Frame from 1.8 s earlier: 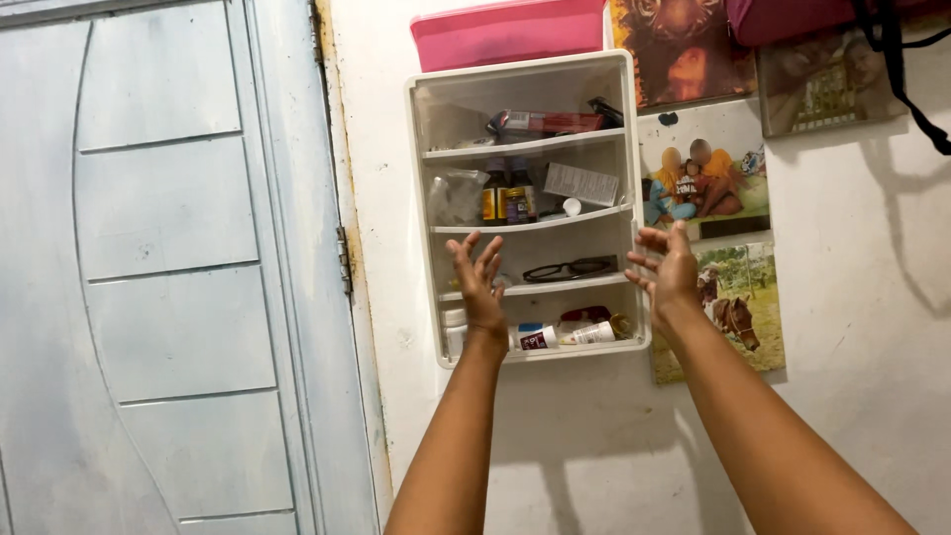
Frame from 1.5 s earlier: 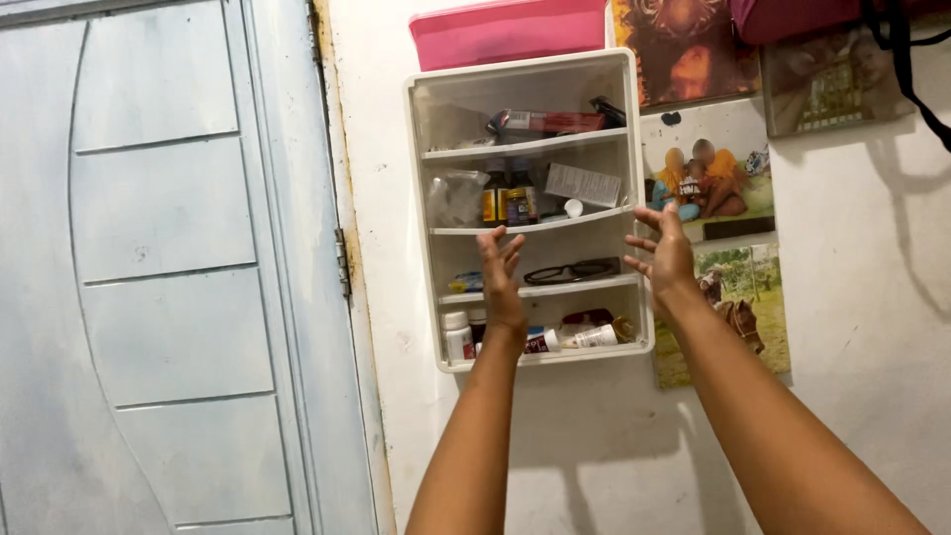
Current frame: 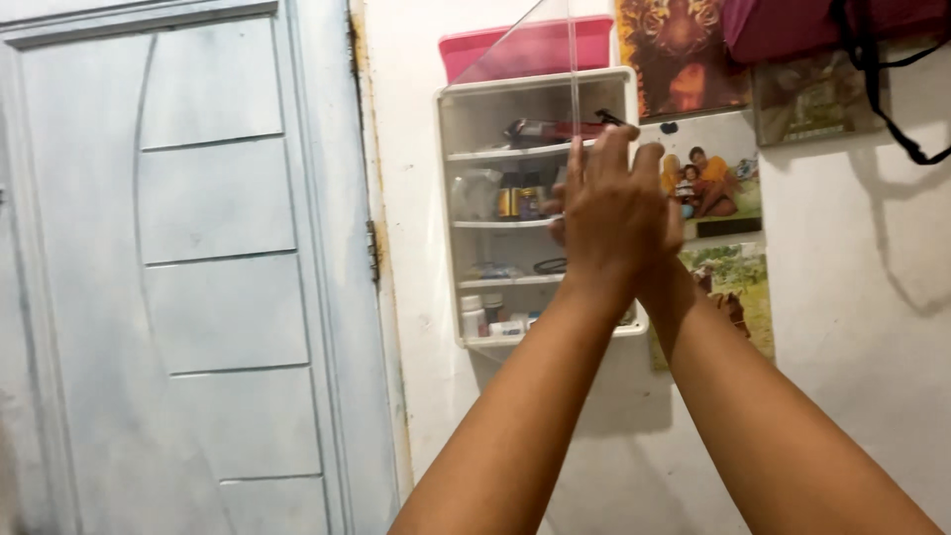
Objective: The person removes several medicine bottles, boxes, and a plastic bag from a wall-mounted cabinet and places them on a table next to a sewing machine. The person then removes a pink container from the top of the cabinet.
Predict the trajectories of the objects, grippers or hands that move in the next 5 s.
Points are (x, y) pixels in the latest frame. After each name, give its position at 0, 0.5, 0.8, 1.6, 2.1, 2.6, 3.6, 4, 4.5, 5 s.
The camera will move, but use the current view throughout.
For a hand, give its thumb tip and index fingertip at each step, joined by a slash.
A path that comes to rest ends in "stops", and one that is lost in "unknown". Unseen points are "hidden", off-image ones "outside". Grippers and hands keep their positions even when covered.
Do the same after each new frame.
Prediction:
clear cabinet door: (514, 186) (416, 213) (404, 249) stops
small white bottle with maroon label: (546, 318) (546, 318) (546, 318) (546, 318) (549, 319) (541, 302) (502, 304) (488, 305) (493, 310) (486, 306)
small white pill bottle: (593, 318) (593, 318) (593, 318) (593, 318) (587, 320) (573, 307) (512, 296) (499, 294) stops
small white bottle with pale label: hidden hidden hidden hidden hidden hidden hidden (515, 326) (526, 297) (518, 303)
left hand: (668, 198)/(655, 149) (560, 181)/(515, 166) (496, 202)/(485, 190) (554, 298)/(535, 292) (551, 327)/(546, 311) (545, 309)/(532, 301) (520, 314)/(514, 307) (511, 304)/(501, 305) (523, 305)/(510, 301) (527, 302)/(513, 301)
right hand: (599, 193)/(562, 183) (536, 198)/(497, 208) (578, 206)/(536, 231) (586, 305)/(584, 295) (601, 328)/(586, 312) (575, 319)/(568, 299) (518, 316)/(515, 312) (516, 336)/(509, 324) (530, 307)/(526, 302) (530, 308)/(523, 303)

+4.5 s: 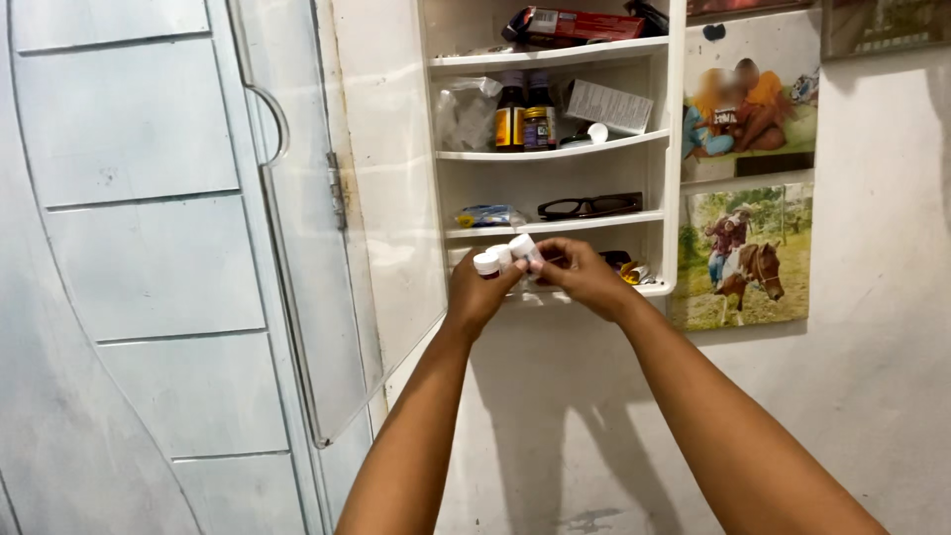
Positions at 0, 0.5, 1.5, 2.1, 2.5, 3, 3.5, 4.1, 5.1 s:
small white bottle with maroon label: (487, 269) (479, 264) (481, 270) (486, 268) (474, 273) (470, 275) (472, 281) (443, 274) (435, 267)
small white pill bottle: (501, 259) (494, 255) (503, 260) (509, 260) (495, 262) (491, 262) (496, 270) (467, 260) (459, 253)
small white bottle with pale label: (526, 253) (516, 259) (529, 263) (533, 274) (521, 271) (514, 261) (521, 268) (493, 260) (491, 254)
white bottle with blue label: hidden hidden (548, 256) (511, 243) (495, 245) (489, 246) (492, 253) (457, 241) (456, 230)
large white pill bottle: (463, 263) (463, 263) (463, 263) (463, 263) (463, 263) (463, 263) (463, 263) hidden (508, 254)
left hand: (524, 263)/(507, 258) (529, 259)/(511, 257) (533, 267)/(523, 257) (536, 269)/(527, 254) (519, 267)/(508, 254) (525, 265)/(511, 256) (529, 276)/(510, 264) (504, 270)/(485, 260) (500, 262)/(482, 242)
right hand: (532, 265)/(526, 258) (531, 266)/(522, 259) (544, 282)/(555, 257) (537, 276)/(528, 236) (523, 266)/(525, 245) (530, 255)/(520, 240) (537, 251)/(524, 250) (488, 275)/(489, 256) (501, 274)/(504, 245)

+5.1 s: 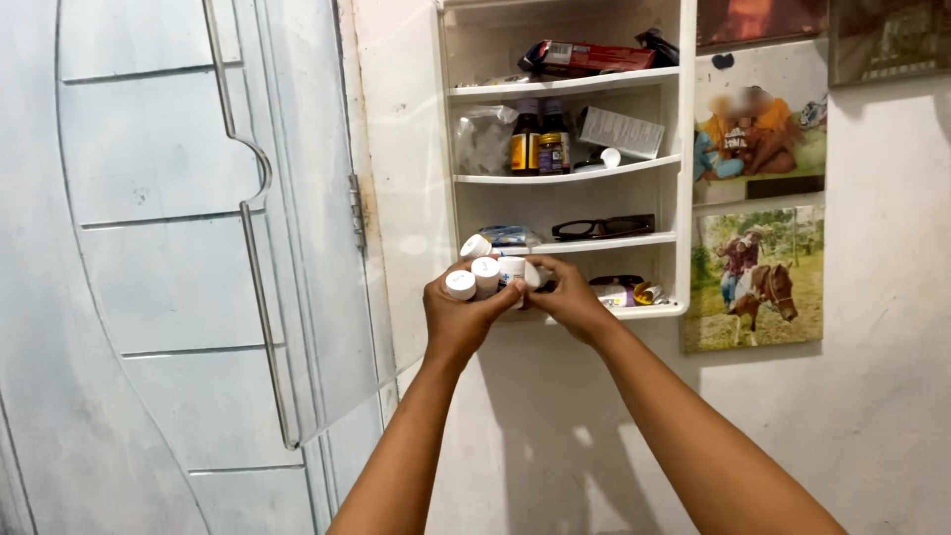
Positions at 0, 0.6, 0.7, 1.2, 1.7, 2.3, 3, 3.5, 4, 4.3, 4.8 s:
small white bottle with maroon label: (461, 287) (486, 272) (498, 260) (500, 209) outside outside outside outside outside outside outside
small white pill bottle: (486, 275) (517, 264) (529, 253) (537, 201) outside outside outside outside outside outside outside
small white bottle with pale label: (511, 273) (542, 263) (556, 254) (571, 207) outside outside outside outside outside outside outside
white bottle with blue label: (477, 250) (512, 234) (522, 223) (520, 168) outside outside outside outside outside outside outside
large white pill bottle: (532, 276) (591, 268) (609, 253) (618, 218) (361, 9) outside outside outside outside outside outside
dark bottle with white cap and orange label: (545, 279) (603, 290) (619, 275) (631, 238) (492, 117) outside outside outside outside outside outside
left hand: (521, 282)/(502, 262) (553, 278)/(533, 247) (567, 270)/(542, 240) (583, 229)/(552, 200) outside outside outside outside outside outside outside
right hand: (519, 292)/(521, 263) (600, 272)/(594, 247) (620, 253)/(612, 226) (624, 215)/(610, 190) (402, 6)/outside outside outside outside outside outside outside

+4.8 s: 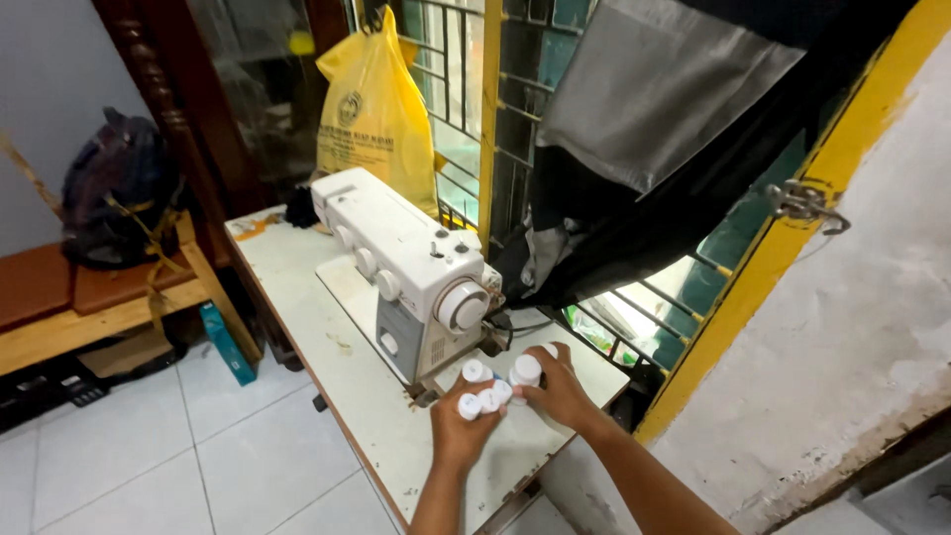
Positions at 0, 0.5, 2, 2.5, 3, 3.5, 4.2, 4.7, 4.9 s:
small white pill bottle: (489, 400) (493, 392) (475, 378) (475, 379) (475, 380) hidden hidden hidden hidden
white bottle with blue label: (477, 373) (488, 362) hidden hidden (491, 358) hidden hidden hidden hidden
large white pill bottle: (525, 374) (530, 369) (496, 350) hidden hidden hidden hidden hidden hidden
left hand: (504, 409)/(495, 384) (511, 400)/(500, 378) (493, 382)/(474, 361) (498, 402)/(464, 384) (511, 390)/(463, 348) outside unknown
right hand: (517, 392)/(525, 354) (515, 400)/(523, 335) (488, 384)/(471, 362) (488, 389)/(473, 379) (514, 349)/(501, 325) outside unknown

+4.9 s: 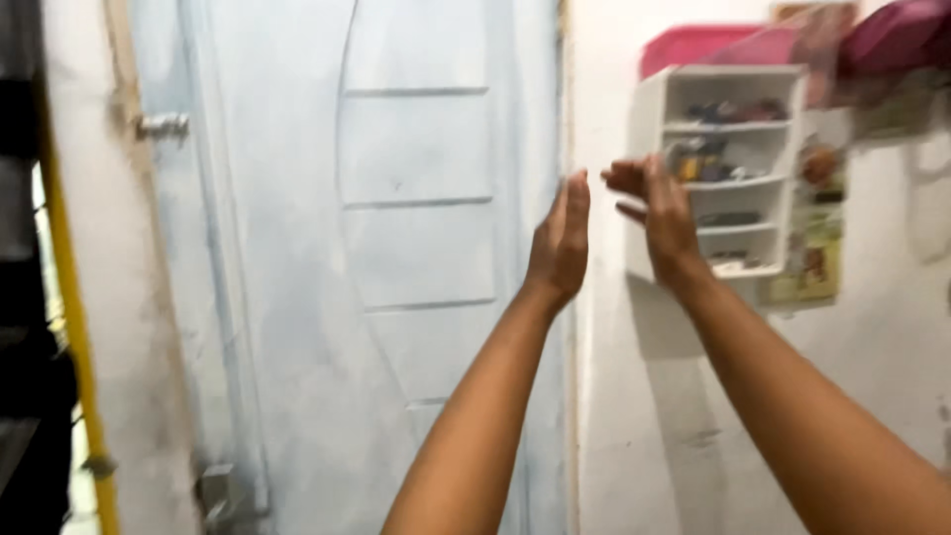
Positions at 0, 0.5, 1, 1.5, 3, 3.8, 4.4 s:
left hand: (575, 181)/(580, 171) (760, 166)/(748, 152) (950, 150)/(911, 136) (836, 174)/(774, 177) (716, 199)/(692, 165) (716, 193)/(714, 155) (702, 191)/(703, 148)
right hand: (658, 156)/(614, 169) (857, 148)/(792, 161) outside/(878, 148) (885, 169)/(822, 186) (733, 189)/(733, 178) (737, 185)/(739, 177) (724, 186)/(725, 177)

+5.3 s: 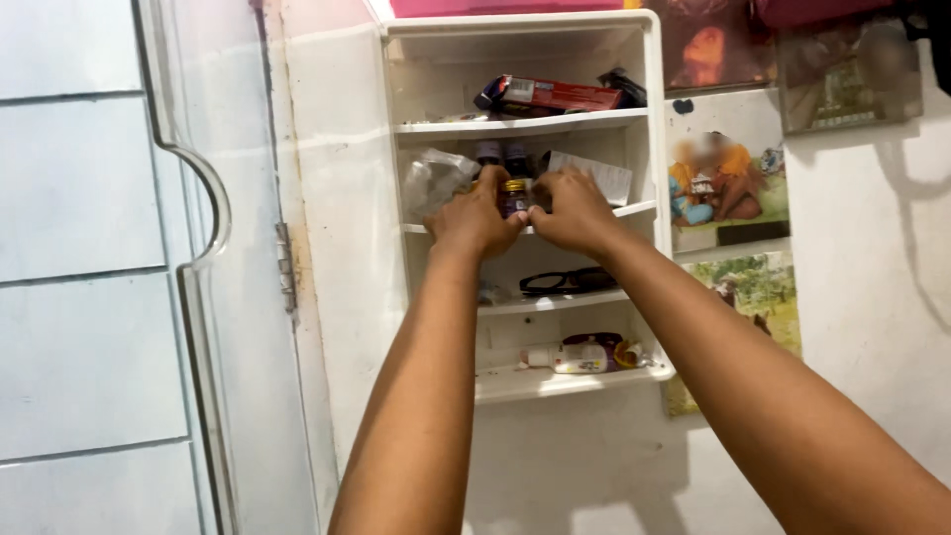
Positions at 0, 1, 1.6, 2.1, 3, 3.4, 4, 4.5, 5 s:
brown syrup bottle with orange label: (487, 175) (480, 171) (478, 172) (487, 176) (515, 184) (546, 210) (558, 205) (530, 217) (498, 262)
brown syrup bottle with pale label: (519, 169) hidden hidden (514, 185) (551, 177) (567, 203) (538, 199) (512, 195) hidden
small jar with gold lid and purple label: (514, 199) (516, 171) (518, 175) (530, 185) (585, 192) (595, 219) (595, 218) (566, 225) (532, 269)
left hand: (527, 219)/(502, 177) (513, 186)/(443, 183) (520, 203)/(454, 175) (521, 217)/(499, 193) (558, 192)/(535, 194) (593, 209)/(532, 192) (617, 222)/(589, 204) (586, 238)/(551, 221) (549, 283)/(520, 265)
right hand: (529, 213)/(539, 195) (503, 161)/(514, 171) (504, 168)/(519, 162) (512, 211)/(520, 153) (558, 195)/(555, 180) (585, 191)/(564, 219) (645, 165)/(564, 186) (605, 193)/(576, 204) (549, 317)/(561, 329)

